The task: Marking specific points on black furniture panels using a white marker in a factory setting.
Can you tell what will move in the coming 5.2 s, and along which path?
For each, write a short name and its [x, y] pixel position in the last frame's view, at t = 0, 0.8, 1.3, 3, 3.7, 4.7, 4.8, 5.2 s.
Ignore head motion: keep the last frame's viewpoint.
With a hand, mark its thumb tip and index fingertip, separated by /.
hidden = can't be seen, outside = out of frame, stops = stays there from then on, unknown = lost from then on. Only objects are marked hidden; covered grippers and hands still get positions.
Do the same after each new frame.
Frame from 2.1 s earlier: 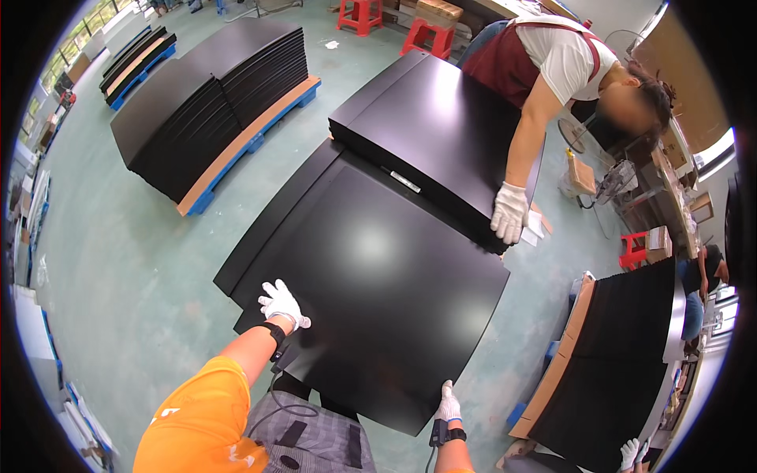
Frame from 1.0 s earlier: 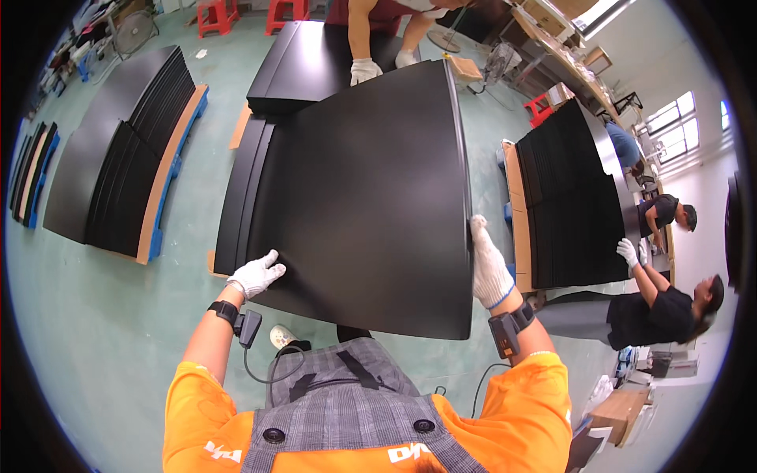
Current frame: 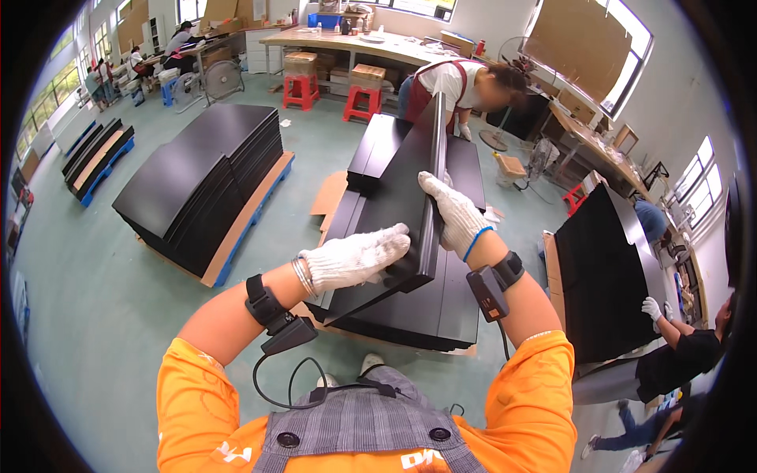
pair of nested black panels: [396, 207] [355, 161] [318, 195] [276, 236] [273, 241] [257, 232] [253, 233] [256, 239]
left hand: [402, 250]/[400, 235] [356, 198]/[329, 184] [324, 162]/[302, 158] [202, 226]/[208, 224] [205, 247]/[207, 255] [203, 236]/[214, 257] stops
right hand: [423, 176]/[424, 189] [355, 180]/[350, 186] [320, 275]/[323, 269] [324, 323]/[338, 333] [314, 239]/[323, 232] [240, 190]/[248, 177] [233, 196]/[240, 183] [194, 307]/[190, 302]

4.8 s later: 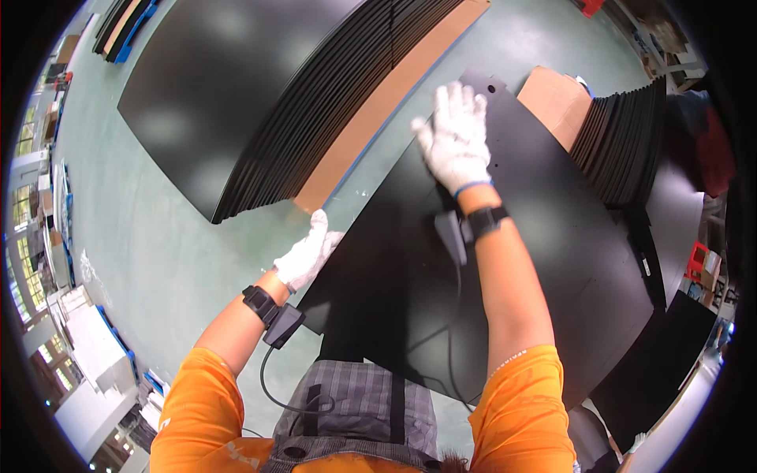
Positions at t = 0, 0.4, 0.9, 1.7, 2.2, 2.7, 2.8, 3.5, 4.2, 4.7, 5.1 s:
pair of nested black panels: [461, 260] [458, 262] [456, 266] [465, 267] [471, 262] [472, 261] [471, 258] [400, 240] [208, 198] [220, 119] [214, 77]
left hand: [322, 214]/[336, 235] [328, 207]/[341, 228] [338, 217]/[328, 219] [329, 217]/[316, 217] [322, 213]/[319, 216] [328, 217]/[319, 229] [315, 217]/[309, 232] [252, 234]/[259, 253] [119, 205]/[133, 205] [128, 127]/[134, 148] [141, 81]/[145, 101]
right hand: [417, 121]/[444, 91] [324, 385]/[313, 367] [316, 377]/[312, 364] [488, 410]/[492, 408] [521, 376]/[516, 377] [546, 358]/[529, 359] [546, 353]/[526, 354] [543, 335]/[529, 325] [379, 286]/[382, 284] [376, 231]/[381, 232] [340, 167]/[353, 177]

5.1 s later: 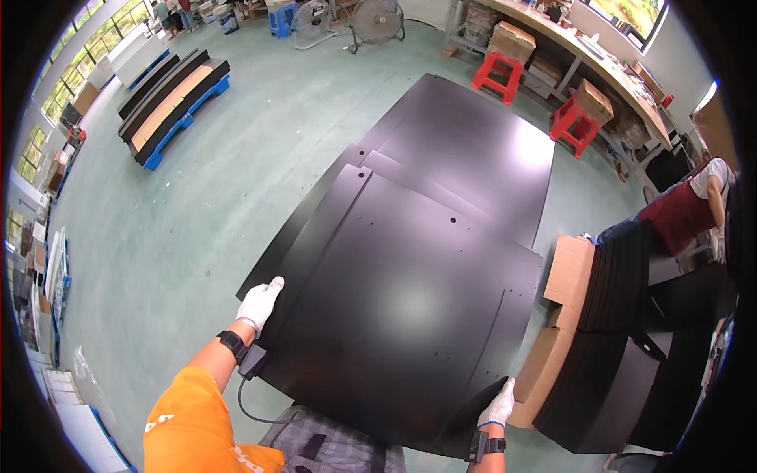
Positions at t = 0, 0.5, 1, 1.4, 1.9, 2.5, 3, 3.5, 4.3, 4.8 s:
pair of nested black panels: [396, 310] [387, 280] [386, 277] [387, 276] [390, 275] [384, 273] [387, 275] [394, 273] [390, 266] [388, 269]
left hand: [281, 279]/[276, 301] [284, 240]/[276, 262] [288, 238]/[280, 258] [292, 237]/[286, 261] [296, 246]/[286, 255] [303, 266]/[277, 244] [300, 267]/[274, 245] [297, 265]/[271, 241] [272, 288]/[240, 268] [298, 344]/[311, 345]
right hand: [513, 379]/[504, 379] [500, 361]/[492, 364] [489, 357]/[488, 367] [491, 357]/[499, 369] [492, 353]/[502, 370] [484, 351]/[501, 365] [479, 349]/[497, 361] [471, 355]/[489, 365] [495, 229]/[508, 221] [484, 213]/[490, 218]

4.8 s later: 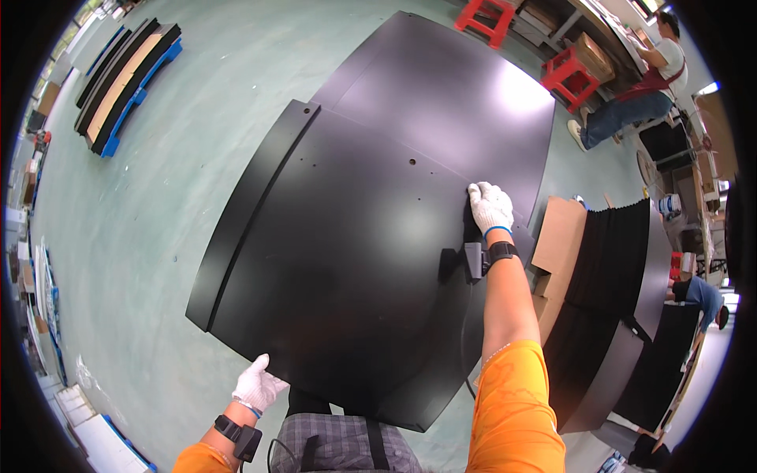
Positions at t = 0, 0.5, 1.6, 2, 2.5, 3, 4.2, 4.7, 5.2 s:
pair of nested black panels: [355, 263] [355, 262] [327, 267] [326, 266] [331, 264] [343, 269] [334, 260] [340, 256] [345, 267]
left hand: [265, 354]/[281, 350] [263, 356]/[279, 348] [254, 339]/[265, 338] [252, 336]/[266, 334] [249, 336]/[266, 341] [233, 299]/[201, 280] [241, 293]/[221, 273] [244, 290]/[227, 269] [251, 292]/[228, 272]
right hand: [473, 185]/[479, 189] [470, 188]/[476, 191] [421, 160]/[436, 152] [423, 160]/[438, 155] [425, 163]/[438, 153] [483, 221]/[506, 211] [449, 342]/[473, 340] [453, 341]/[477, 341] [458, 347]/[478, 347]

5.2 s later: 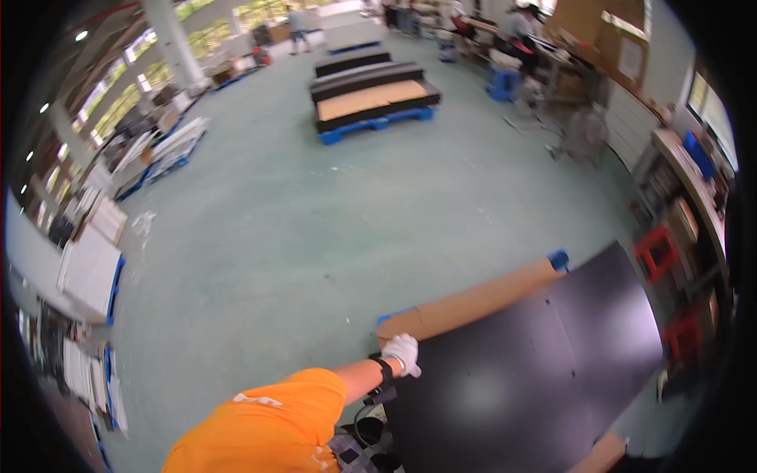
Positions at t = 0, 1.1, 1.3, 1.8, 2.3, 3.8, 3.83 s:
pair of nested black panels: [487, 402] [494, 418] [491, 417] [494, 415] stops
left hand: [424, 375]/[415, 348] [390, 365]/[381, 340] [392, 363]/[383, 336] [390, 362]/[381, 338] [393, 363]/[384, 339] [395, 440]/[383, 457] unknown
right hand: outside outside outside outside outside [579, 424]/[599, 419] [578, 423]/[598, 419]

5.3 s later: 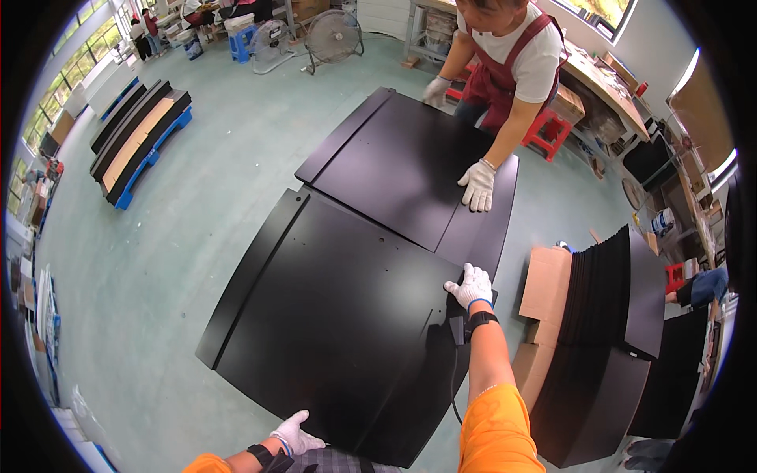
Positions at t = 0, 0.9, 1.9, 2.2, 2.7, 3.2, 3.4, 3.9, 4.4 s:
left hand: [305, 411]/[311, 436] [243, 355]/[215, 323] [232, 358]/[215, 338] [231, 359]/[214, 342] [229, 355]/[217, 341] [229, 354]/[215, 336] [229, 353]/[214, 335] [229, 353]/[214, 334] [216, 354]/[204, 334]
right hand: [447, 285]/[468, 265] [414, 390]/[444, 379] [385, 440]/[417, 441] [387, 439]/[418, 440] [378, 436]/[408, 442] [378, 436]/[409, 441] [376, 435]/[408, 441] [374, 437]/[407, 442] [383, 439]/[407, 442]

